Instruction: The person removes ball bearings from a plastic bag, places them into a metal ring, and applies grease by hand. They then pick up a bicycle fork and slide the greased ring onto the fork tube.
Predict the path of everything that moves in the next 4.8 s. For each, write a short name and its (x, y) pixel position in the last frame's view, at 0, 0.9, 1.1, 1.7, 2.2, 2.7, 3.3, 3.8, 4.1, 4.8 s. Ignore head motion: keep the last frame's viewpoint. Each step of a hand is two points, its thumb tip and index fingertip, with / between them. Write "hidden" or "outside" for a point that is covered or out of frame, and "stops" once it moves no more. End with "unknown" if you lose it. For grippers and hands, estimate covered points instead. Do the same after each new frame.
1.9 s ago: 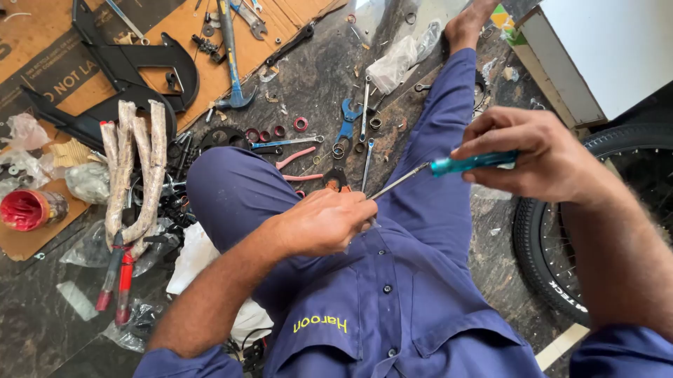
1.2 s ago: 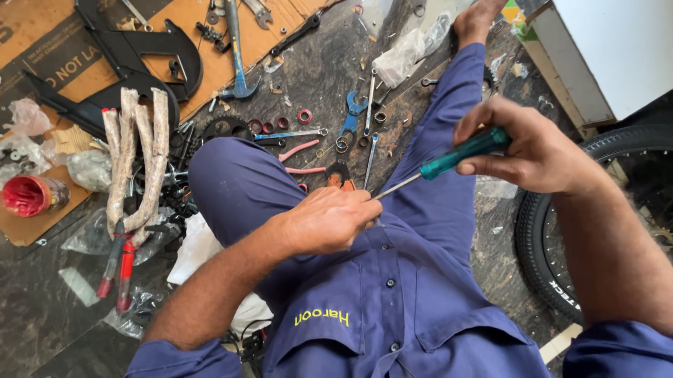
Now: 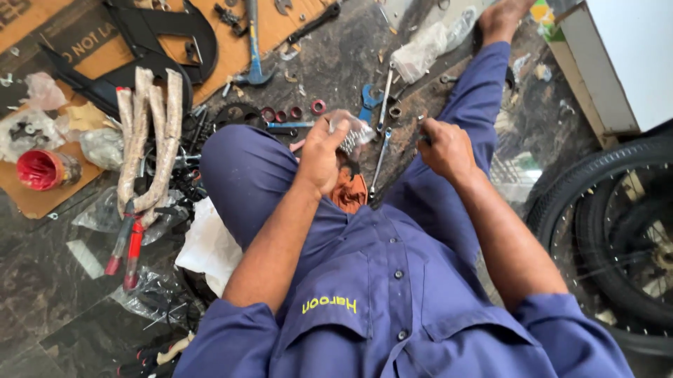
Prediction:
teal-handled screwdriver: (424, 131) (394, 168) (393, 166) (392, 146) (358, 193) (362, 170) (370, 128) stops
small clear plastic bag: (352, 132) (350, 128) (351, 128) (367, 134) (368, 136) (368, 133) (360, 134) (377, 139) (377, 142) (394, 130)
bunch of steel ball bearings: (349, 142) (349, 135) (349, 134) (365, 141) (364, 141) hidden hidden hidden hidden (392, 137)
left hand: (343, 122)/(347, 118) (341, 116)/(348, 111) (343, 114)/(345, 106) (363, 122)/(365, 114) (358, 119)/(364, 117) (370, 122)/(373, 124) (366, 126)/(370, 129) (379, 135)/(372, 122) (386, 134)/(370, 123) (382, 145)/(381, 113)
right hand: (419, 143)/(426, 134) (412, 190)/(402, 184) (408, 188)/(400, 182) (393, 155)/(389, 155) (358, 193)/(364, 188) (376, 132)/(376, 126) (370, 158)/(363, 145) (387, 135)/(369, 134) (382, 142)/(369, 138) (415, 127)/(396, 123)

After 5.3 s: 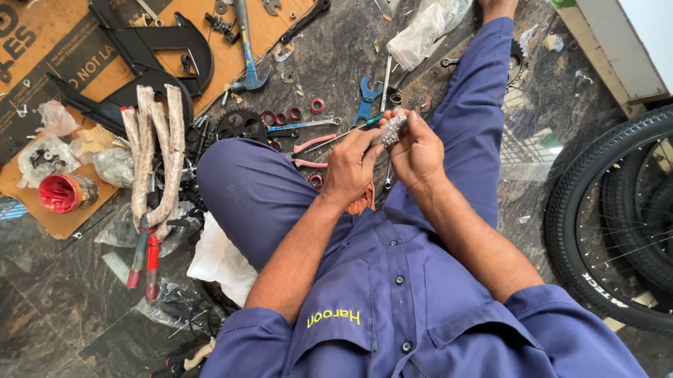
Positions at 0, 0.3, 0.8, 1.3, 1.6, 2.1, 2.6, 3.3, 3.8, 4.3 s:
small clear plastic bag: (391, 129) (398, 128) (398, 128) (400, 131) (398, 140) (394, 133) (388, 123) (386, 125) (385, 122) (345, 128)
bunch of steel ball bearings: (390, 135) (396, 134) (398, 138) (397, 141) (397, 144) (398, 148) (392, 146) (397, 145) (395, 147) (380, 166)
left hand: (379, 144)/(381, 130) (384, 146)/(391, 134) (380, 148)/(387, 134) (380, 144)/(382, 136) (378, 143)/(375, 137) (377, 142)/(372, 134) (372, 139)/(370, 133) (369, 139)/(368, 133) (368, 136)/(365, 131) (335, 138)/(322, 111)
right hand: (416, 113)/(398, 111) (419, 112)/(391, 119) (417, 114)/(394, 120) (419, 112)/(393, 119) (420, 113)/(396, 120) (422, 115)/(397, 117) (404, 122)/(392, 122) (402, 126)/(396, 124) (420, 116)/(393, 123) (377, 150)/(368, 156)

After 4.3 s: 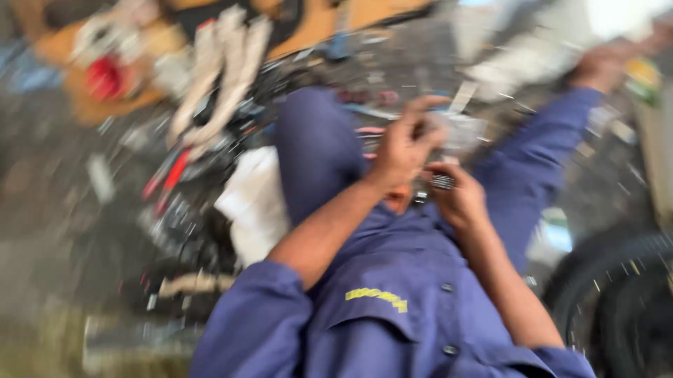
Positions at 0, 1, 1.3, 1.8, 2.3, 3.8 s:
bunch of steel ball bearings: (442, 181) (475, 198) (461, 207) (452, 201) stops
white plastic bag: (252, 205) (287, 223) (295, 224) (286, 245) (279, 261) (259, 266)
left hand: (440, 136)/(440, 106) (289, 193)/(298, 190) (297, 208)/(289, 196) (295, 216)/(294, 213) (296, 228)/(291, 213) (299, 249)/(296, 247)
right hand: (446, 165)/(435, 167) (492, 172)/(472, 182) (475, 182)/(457, 191) (461, 181)/(446, 185) stops

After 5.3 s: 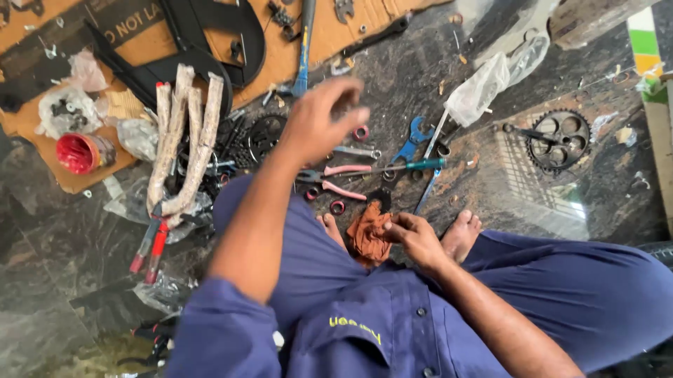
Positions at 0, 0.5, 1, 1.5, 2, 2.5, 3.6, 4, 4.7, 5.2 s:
greased metal ring: hidden hidden (373, 91) (379, 197) (399, 208) (399, 210) stops
left hand: (360, 119)/(355, 96) (340, 137)/(336, 121) (379, 99)/(375, 84) (384, 210)/(379, 175) (396, 218)/(398, 195) (394, 220)/(399, 198) (395, 218)/(400, 201) (397, 216)/(402, 201) (394, 220)/(399, 195) (396, 221)/(401, 201)
right hand: (386, 227)/(382, 230) (381, 225)/(379, 224) (379, 222)/(379, 219) (408, 207)/(404, 199) (415, 209)/(411, 202) (415, 209)/(411, 202) (413, 216)/(411, 208) (414, 214)/(413, 206) (421, 208)/(418, 205) (416, 213)/(412, 206)

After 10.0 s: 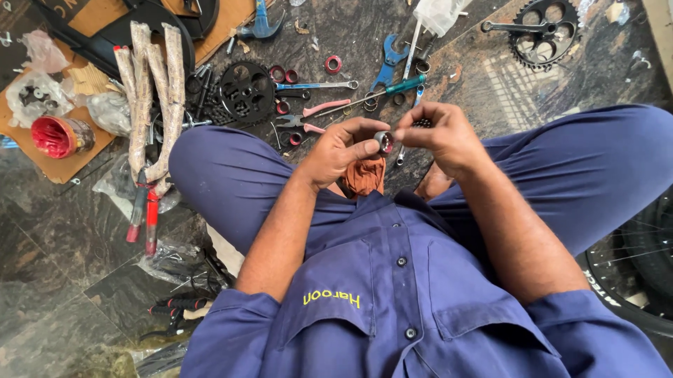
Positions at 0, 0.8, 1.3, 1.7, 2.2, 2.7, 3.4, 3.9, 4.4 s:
greased metal ring: (384, 142) (307, 66) (309, 59) stops
greased metal ring: (290, 76) hidden hidden (324, 10) (357, 115) (376, 126) (380, 130) stops
left hand: (376, 146)/(387, 129) (312, 87)/(306, 69) (297, 79)/(295, 80) (338, 6)/outside (365, 131)/(360, 103) (381, 139)/(374, 116) (382, 145)/(380, 120) (382, 143)/(378, 120) (384, 143)/(383, 124)
right hand: (398, 135)/(401, 128) (376, 144)/(380, 155) (369, 142)/(376, 155) (380, 148)/(375, 145) (399, 125)/(388, 117) (396, 124)/(391, 117) stops

